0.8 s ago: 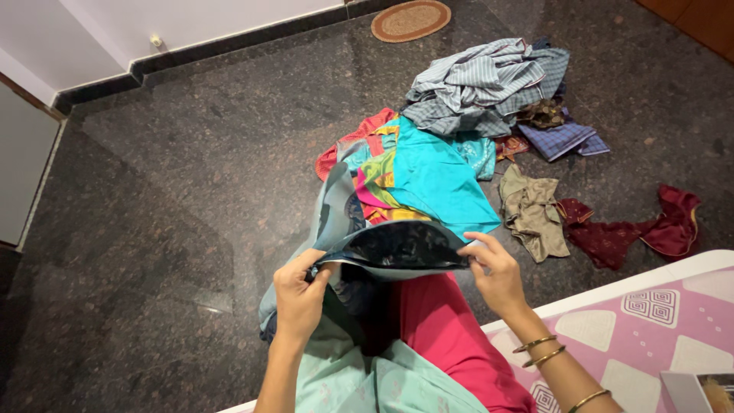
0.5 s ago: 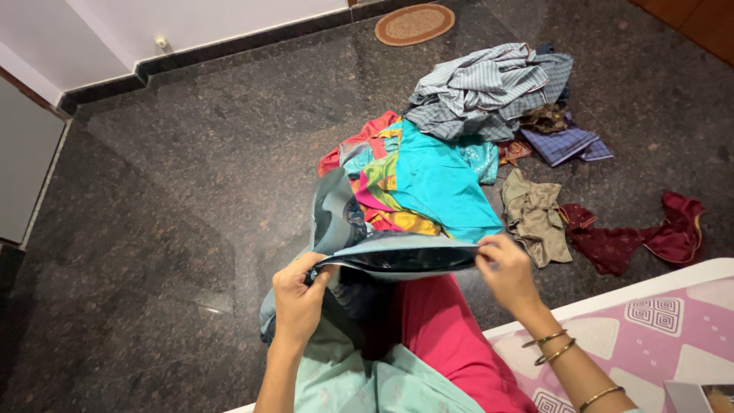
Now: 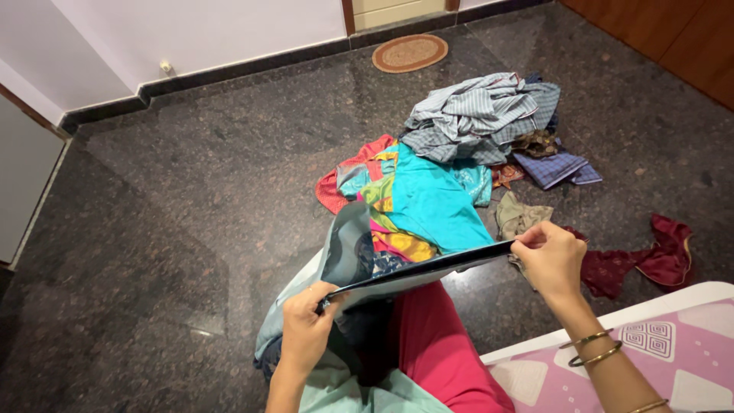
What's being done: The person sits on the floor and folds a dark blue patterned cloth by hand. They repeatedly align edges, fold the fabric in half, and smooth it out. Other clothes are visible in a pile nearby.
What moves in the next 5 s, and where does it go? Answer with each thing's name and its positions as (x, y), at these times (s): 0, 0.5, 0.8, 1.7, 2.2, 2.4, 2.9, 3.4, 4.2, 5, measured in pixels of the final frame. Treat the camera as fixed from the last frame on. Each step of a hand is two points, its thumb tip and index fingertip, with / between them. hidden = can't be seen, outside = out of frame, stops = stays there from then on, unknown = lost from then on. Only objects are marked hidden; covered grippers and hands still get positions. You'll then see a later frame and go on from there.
dark blue patterned cloth: (358, 289) (360, 268) (372, 238) (379, 250) (383, 246) (392, 246) (417, 226) (425, 237) (468, 252) (520, 249)
left hand: (342, 297)/(338, 292) (294, 237)/(292, 233) (282, 164)/(282, 160) (259, 173)/(266, 187) (272, 181)/(271, 208) (324, 229)/(301, 217) (266, 165)/(267, 166) (419, 331)/(434, 327) (416, 296)/(429, 294) (459, 333)/(464, 331)
right hand: (515, 242)/(522, 239) (484, 229)/(483, 222) (514, 136)/(523, 132) (479, 179)/(499, 174) (506, 196)/(521, 189) (496, 210)/(506, 200) (665, 209)/(664, 201) (439, 79)/(428, 75) (632, 133)/(627, 125) (728, 117)/(726, 109)

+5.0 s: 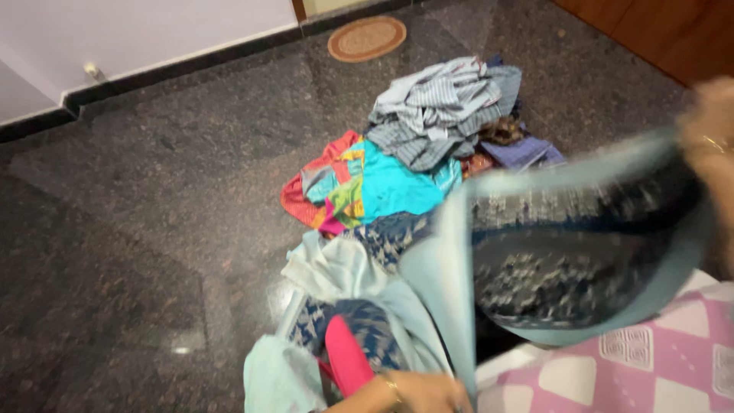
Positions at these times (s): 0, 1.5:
dark blue patterned cloth: (493, 264) (386, 299)
left hand: (438, 361)/(443, 357) (371, 347)/(378, 347)
right hand: (692, 111)/(690, 103) (485, 242)/(483, 238)

